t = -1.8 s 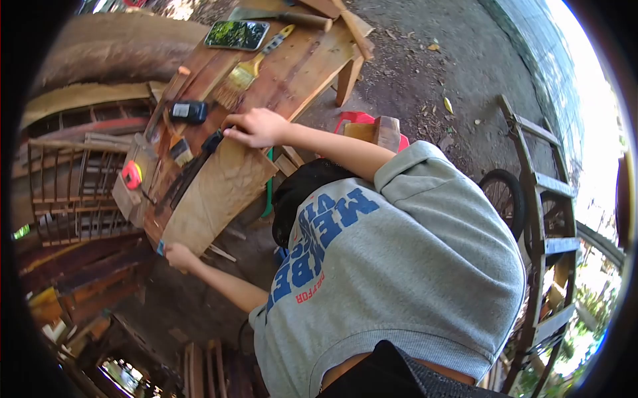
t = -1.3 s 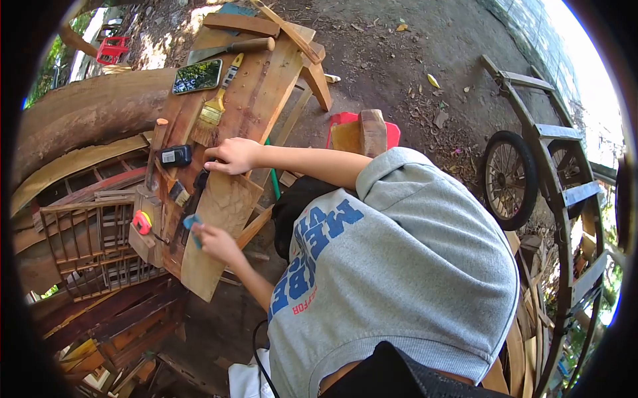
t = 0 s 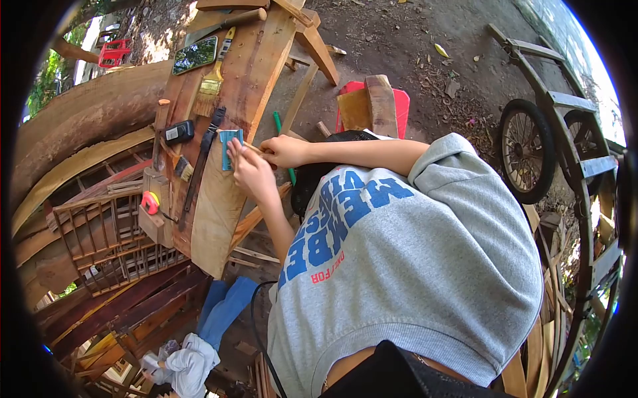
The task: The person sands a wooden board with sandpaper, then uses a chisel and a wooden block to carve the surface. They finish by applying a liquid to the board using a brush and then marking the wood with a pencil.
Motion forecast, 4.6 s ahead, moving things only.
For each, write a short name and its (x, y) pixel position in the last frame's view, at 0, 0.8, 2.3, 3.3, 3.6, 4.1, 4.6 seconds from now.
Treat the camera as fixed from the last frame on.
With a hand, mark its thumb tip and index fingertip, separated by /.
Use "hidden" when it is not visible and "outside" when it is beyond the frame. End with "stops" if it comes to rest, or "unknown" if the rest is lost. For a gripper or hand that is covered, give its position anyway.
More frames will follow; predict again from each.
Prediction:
blue sandpaper piece: (230, 145) (221, 196) hidden hidden hidden hidden hidden
wide chisel with wooden handle: (227, 22) (227, 22) (227, 22) (170, 3) (131, 113) (265, 162) (237, 198)
left hand: (243, 148)/(234, 139) (237, 196)/(225, 190) (207, 51)/(202, 44) (173, 1)/outside (110, 147)/(109, 82) (294, 151)/(276, 134) unknown
right hand: (261, 159)/(264, 159) (261, 159)/(263, 159) (281, 141)/(281, 140) (327, 37)/(323, 36) (224, 5)/outside (237, 1)/outside unknown

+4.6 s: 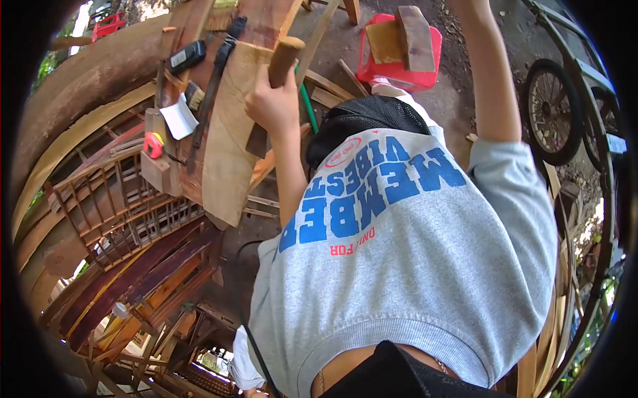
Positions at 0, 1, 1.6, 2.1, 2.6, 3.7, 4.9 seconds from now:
wide chisel with wooden handle: (264, 104) (221, 178) (214, 192) (208, 196) (241, 116) (213, 164) (206, 174)
long reddish-brown wooden block: hidden (301, 121) (248, 158) (260, 122) outside (299, 66) (242, 143)

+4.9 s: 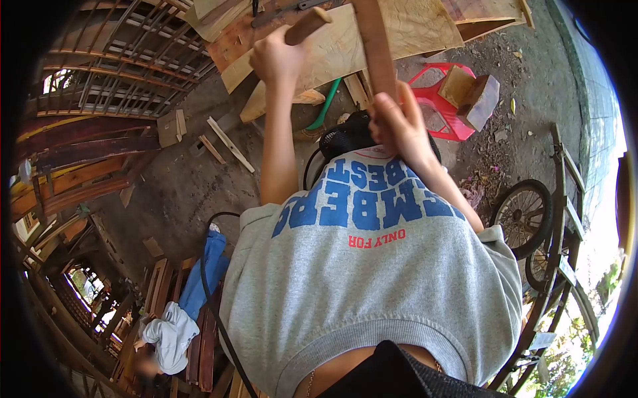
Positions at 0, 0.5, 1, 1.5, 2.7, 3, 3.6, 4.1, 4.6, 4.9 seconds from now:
wide chisel with wooden handle: (279, 52) (397, 36) (373, 23) (316, 38) (297, 41) (316, 42) (424, 29) (374, 14) (323, 23) (301, 32)
long reddish-brown wooden block: (378, 60) (530, 78) (482, 64) (523, 82) (406, 60) (478, 62) (582, 122) (470, 46) (506, 52) (421, 30)
left hand: (307, 28)/(296, 31) (431, 38)/(424, 28) (414, 16)/(403, 10) (360, 20)/(348, 18) (330, 18)/(317, 19) (354, 25)/(344, 23) (461, 35)/(454, 30) (410, 4)/(397, 4) (363, 4)/(347, 6) (340, 12)/(327, 12)
right hand: (384, 94)/(385, 84) (525, 90)/(517, 84) (488, 88)/(480, 83) (503, 85)/(491, 81) (411, 79)/(408, 75) (465, 78)/(460, 78) (572, 110)/(565, 103) (485, 68)/(479, 69) (493, 61)/(486, 62) (423, 63)/(423, 63)

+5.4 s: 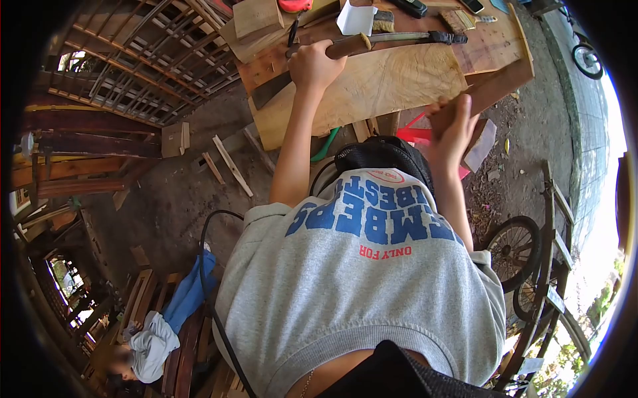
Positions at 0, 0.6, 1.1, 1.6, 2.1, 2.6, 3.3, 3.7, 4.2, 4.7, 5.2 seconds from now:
wide chisel with wooden handle: (310, 68) (275, 69) (447, 101) (395, 70) (350, 77) (310, 84) (346, 76) (472, 110) (424, 86) (361, 90) (313, 94)
long reddish-brown wooden block: (480, 98) (412, 62) (565, 126) (525, 120) (512, 138) (400, 113) (481, 118) (587, 189) (564, 168) (452, 136) (454, 115)
left hand: (343, 52)/(332, 46) (307, 46)/(297, 50) (474, 112)/(471, 105) (428, 63)/(418, 61) (379, 63)/(369, 65) (340, 65)/(327, 75) (376, 63)/(366, 64) (495, 121)/(488, 116) (456, 88)/(447, 85) (392, 78)/(380, 78) (348, 74)/(335, 77)
right hand: (452, 97)/(445, 98) (408, 98)/(407, 99) (556, 132)/(550, 131) (519, 136)/(507, 135) (482, 139)/(472, 137) (407, 148)/(407, 142) (471, 137)/(467, 136) (577, 186)/(573, 182) (546, 171)/(540, 163) (468, 159)/(460, 154) (440, 149)/(438, 144)

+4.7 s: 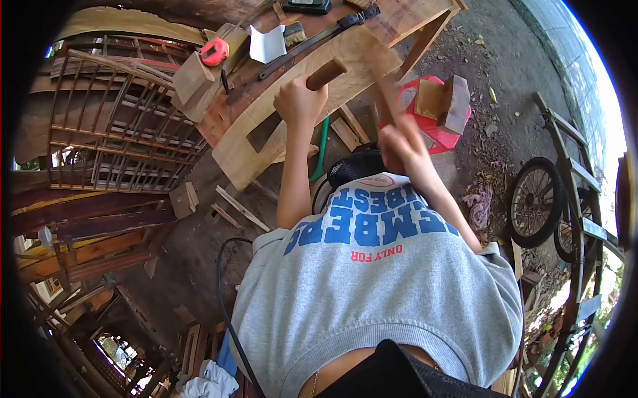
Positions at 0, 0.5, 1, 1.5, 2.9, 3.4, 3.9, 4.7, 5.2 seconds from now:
wide chisel with wooden handle: (296, 102) (259, 123) (248, 114) (404, 70) (258, 136) (277, 115) (397, 81) (294, 117) (267, 129)
long reddish-brown wooden block: (386, 104) (375, 84) (436, 72) (578, 104) (391, 98) (414, 83) (554, 93) (475, 91) (337, 117)
left hand: (317, 79)/(309, 84) (280, 94)/(271, 101) (269, 86)/(263, 91) (436, 64)/(427, 64) (273, 108)/(267, 119) (298, 89)/(292, 94) (428, 72)/(418, 72) (318, 91)/(309, 97) (279, 104)/(272, 112)
right hand: (409, 119)/(405, 118) (374, 123)/(375, 119) (430, 96)/(426, 97) (563, 98)/(555, 94) (381, 132)/(376, 126) (415, 109)/(409, 107) (551, 105)/(538, 103) (456, 108)/(444, 107) (359, 135)/(360, 129)

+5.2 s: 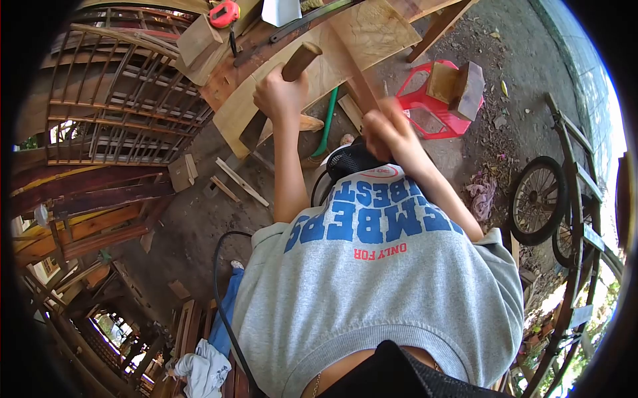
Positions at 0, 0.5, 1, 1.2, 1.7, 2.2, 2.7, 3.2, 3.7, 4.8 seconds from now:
wide chisel with wooden handle: (279, 95) (361, 76) (358, 65) (356, 65) (354, 65) (352, 69) (353, 73) (332, 86) (275, 109) (501, 199)
long reddish-brown wooden block: (361, 85) (465, 61) (540, 79) (445, 65) (502, 63) (441, 62) (458, 72) (459, 77) (358, 99) (517, 43)
left hand: (295, 69)/(286, 77) (392, 62)/(383, 60) (388, 47)/(380, 48) (386, 44)/(377, 48) (384, 47)/(375, 49) (387, 50)/(377, 51) (387, 56)/(376, 59) (367, 74)/(359, 71) (298, 87)/(289, 87) (501, 237)/(512, 235)
right hand: (385, 106)/(384, 101) (468, 80)/(459, 83) (532, 93)/(519, 92) (473, 98)/(466, 96) (487, 86)/(477, 85) (459, 101)/(454, 95) (463, 99)/(458, 94) (450, 111)/(449, 105) (379, 130)/(385, 127) (513, 64)/(511, 67)

